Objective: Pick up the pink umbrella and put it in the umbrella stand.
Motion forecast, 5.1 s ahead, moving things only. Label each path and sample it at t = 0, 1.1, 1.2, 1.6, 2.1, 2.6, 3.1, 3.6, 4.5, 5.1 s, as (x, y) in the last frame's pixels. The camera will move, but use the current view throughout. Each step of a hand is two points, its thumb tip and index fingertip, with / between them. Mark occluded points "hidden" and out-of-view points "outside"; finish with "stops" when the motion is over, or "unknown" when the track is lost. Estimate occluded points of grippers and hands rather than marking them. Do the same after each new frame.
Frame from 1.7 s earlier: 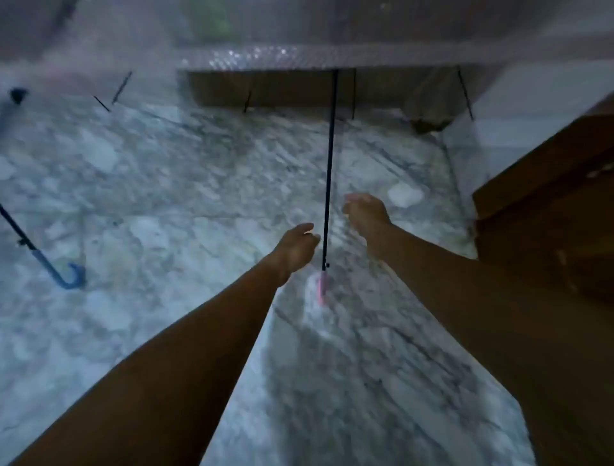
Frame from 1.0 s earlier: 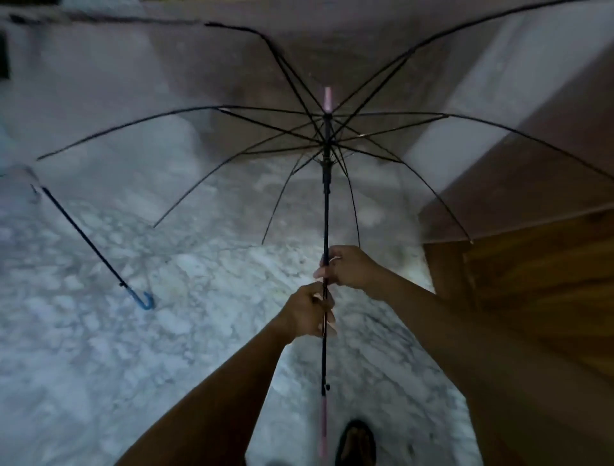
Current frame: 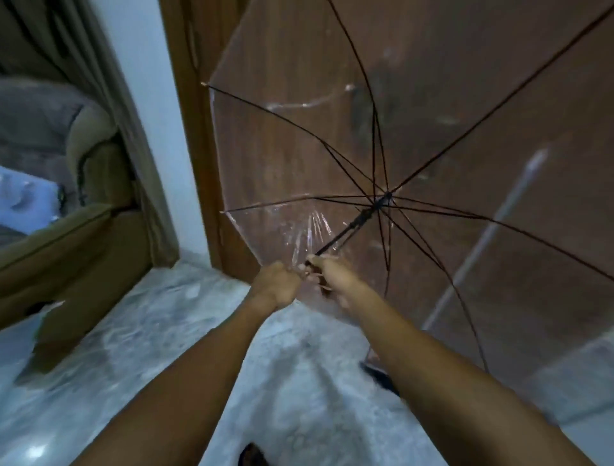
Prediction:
pink translucent umbrella: (365, 216) hidden hidden hidden hidden hidden hidden hidden outside hidden
left hand: (296, 271)/(292, 277) outside/(609, 243) outside outside outside/(605, 196) outside outside outside outside outside
right hand: (308, 261)/(307, 265) outside outside outside outside outside outside outside outside unknown

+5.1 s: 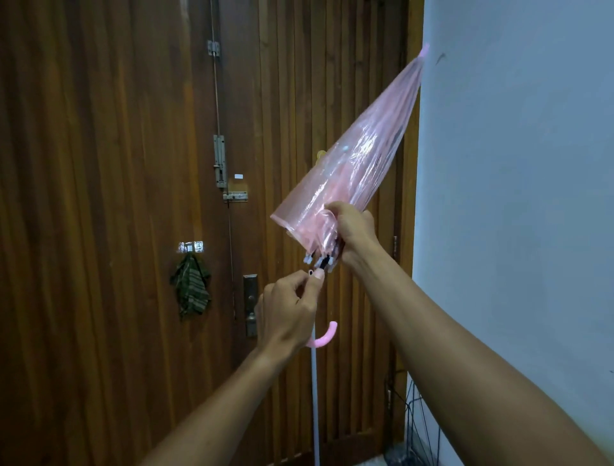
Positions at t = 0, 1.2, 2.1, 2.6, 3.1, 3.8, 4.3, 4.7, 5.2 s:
pink translucent umbrella: (350, 178) (265, 224) (283, 307) (283, 297) (264, 287) (271, 284) (289, 288) (297, 284) (283, 267)
left hand: (317, 267)/(310, 302) (312, 245)/(315, 253) (295, 330)/(289, 313) (300, 318)/(291, 295) (279, 303)/(276, 292) (291, 295)/(290, 292) (314, 302)/(314, 301) (307, 286)/(309, 275) (296, 287)/(291, 277)
right hand: (325, 213)/(337, 210) (304, 281)/(302, 253) (318, 272)/(314, 240) (303, 288)/(308, 295) (326, 278)/(322, 265) (318, 238)/(317, 240) (308, 235)/(304, 251) (305, 236)/(309, 233) (304, 236)/(319, 246)

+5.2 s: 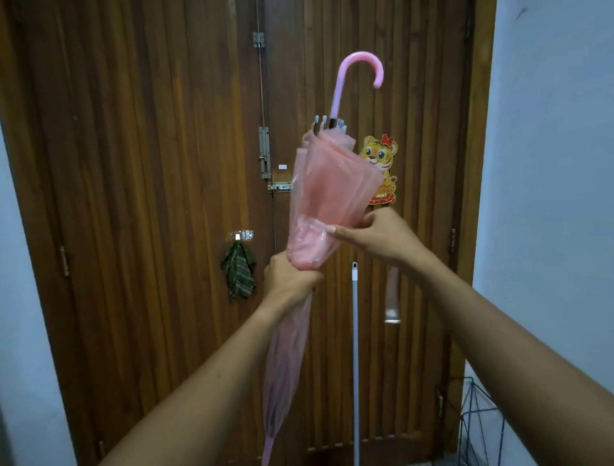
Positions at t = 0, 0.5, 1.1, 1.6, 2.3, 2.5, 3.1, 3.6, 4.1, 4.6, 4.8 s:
pink translucent umbrella: (305, 259) (329, 263) (303, 277) (322, 289) (303, 283) (315, 276) (315, 273) (309, 266) (331, 279) (317, 271) (318, 269)
left hand: (319, 281)/(315, 270) (343, 297)/(355, 284) (317, 295)/(314, 292) (324, 311)/(351, 309) (320, 316)/(325, 287) (321, 326)/(335, 304) (348, 288)/(327, 262) (332, 297)/(323, 284) (360, 294)/(326, 254) (328, 287)/(310, 246) (334, 275)/(318, 248)
right hand: (325, 227)/(343, 239) (347, 226)/(340, 231) (320, 257)/(328, 266) (338, 253)/(327, 250) (323, 260)/(331, 268) (339, 254)/(341, 255) (318, 244)/(319, 237) (346, 247)/(351, 257) (331, 242)/(342, 248) (331, 246)/(328, 250) (330, 243)/(329, 242)

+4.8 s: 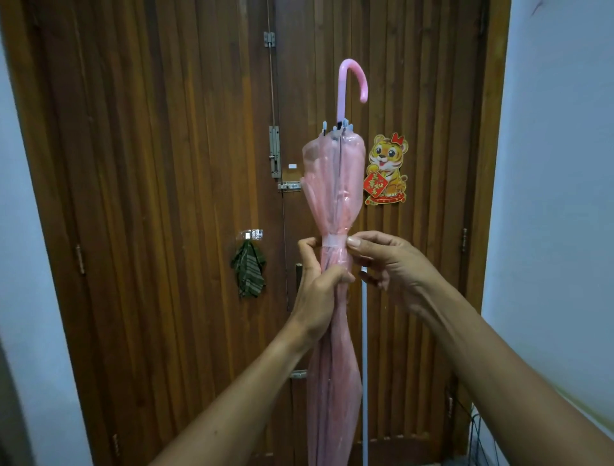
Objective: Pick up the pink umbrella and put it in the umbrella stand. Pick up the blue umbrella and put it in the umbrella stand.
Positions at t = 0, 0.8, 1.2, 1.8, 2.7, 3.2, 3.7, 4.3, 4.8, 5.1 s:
pink translucent umbrella: (334, 269) (297, 266) (294, 269) (357, 287) (488, 301) (481, 363) (479, 399) (482, 400) (482, 400) hidden
left hand: (350, 275)/(333, 248) (292, 267)/(310, 249) (286, 268)/(302, 255) (349, 295)/(363, 289) (482, 296)/(485, 292) (477, 352)/(479, 354) (477, 389)/(478, 387) (462, 376)/(459, 377) (384, 376)/(384, 379) outside
right hand: (346, 243)/(344, 242) (302, 250)/(301, 251) (291, 255)/(296, 258) (353, 267)/(364, 260) (487, 306)/(487, 300) (481, 358)/(483, 357) (479, 393)/(482, 393) (478, 379)/(482, 380) (405, 373)/(403, 370) (310, 456)/(306, 452)

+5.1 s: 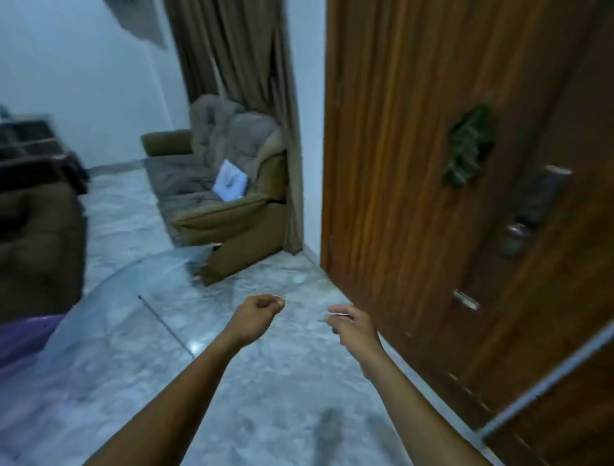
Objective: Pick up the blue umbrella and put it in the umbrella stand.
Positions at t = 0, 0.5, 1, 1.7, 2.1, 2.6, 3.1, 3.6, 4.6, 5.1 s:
blue translucent umbrella: (134, 298) (134, 298) (134, 298) (132, 293) (124, 260) (89, 184) (117, 71) (226, 11) (346, 16) (362, 11)
left hand: (284, 303)/(285, 304) (119, 284)/(124, 287) (141, 310)/(135, 315) (165, 324)/(162, 324) (147, 294)/(157, 294) (105, 227)/(109, 226) (103, 136)/(92, 152) (178, 117)/(161, 145) (291, 97)/(277, 127) (267, 114)/(249, 137)
right hand: (325, 319)/(325, 315) (149, 290)/(151, 288) (168, 302)/(167, 302) (151, 317)/(150, 318) (147, 295)/(147, 297) (104, 220)/(105, 225) (142, 85)/(138, 95) (256, 21)/(247, 41) (335, 65)/(324, 73) (380, 60)/(372, 59)

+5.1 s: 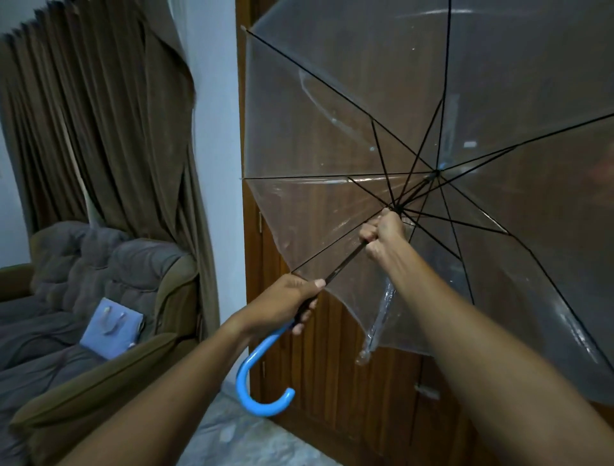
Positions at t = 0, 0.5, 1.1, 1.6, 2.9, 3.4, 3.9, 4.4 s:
blue translucent umbrella: (408, 199) (410, 185) (438, 193) (418, 196) (307, 173) (338, 142) (360, 153) (302, 192)
left hand: (325, 279)/(313, 308) (334, 251)/(323, 274) (337, 278)/(329, 306) (341, 262)/(334, 289) (286, 229)/(292, 260) (316, 228)/(303, 268) (325, 243)/(312, 257) (301, 171)/(311, 191)
right hand: (377, 217)/(381, 220) (364, 210)/(364, 215) (392, 217)/(397, 221) (373, 220)/(365, 231) (347, 219)/(340, 225) (320, 135)/(334, 172) (342, 183)/(346, 182) (313, 251)/(306, 243)

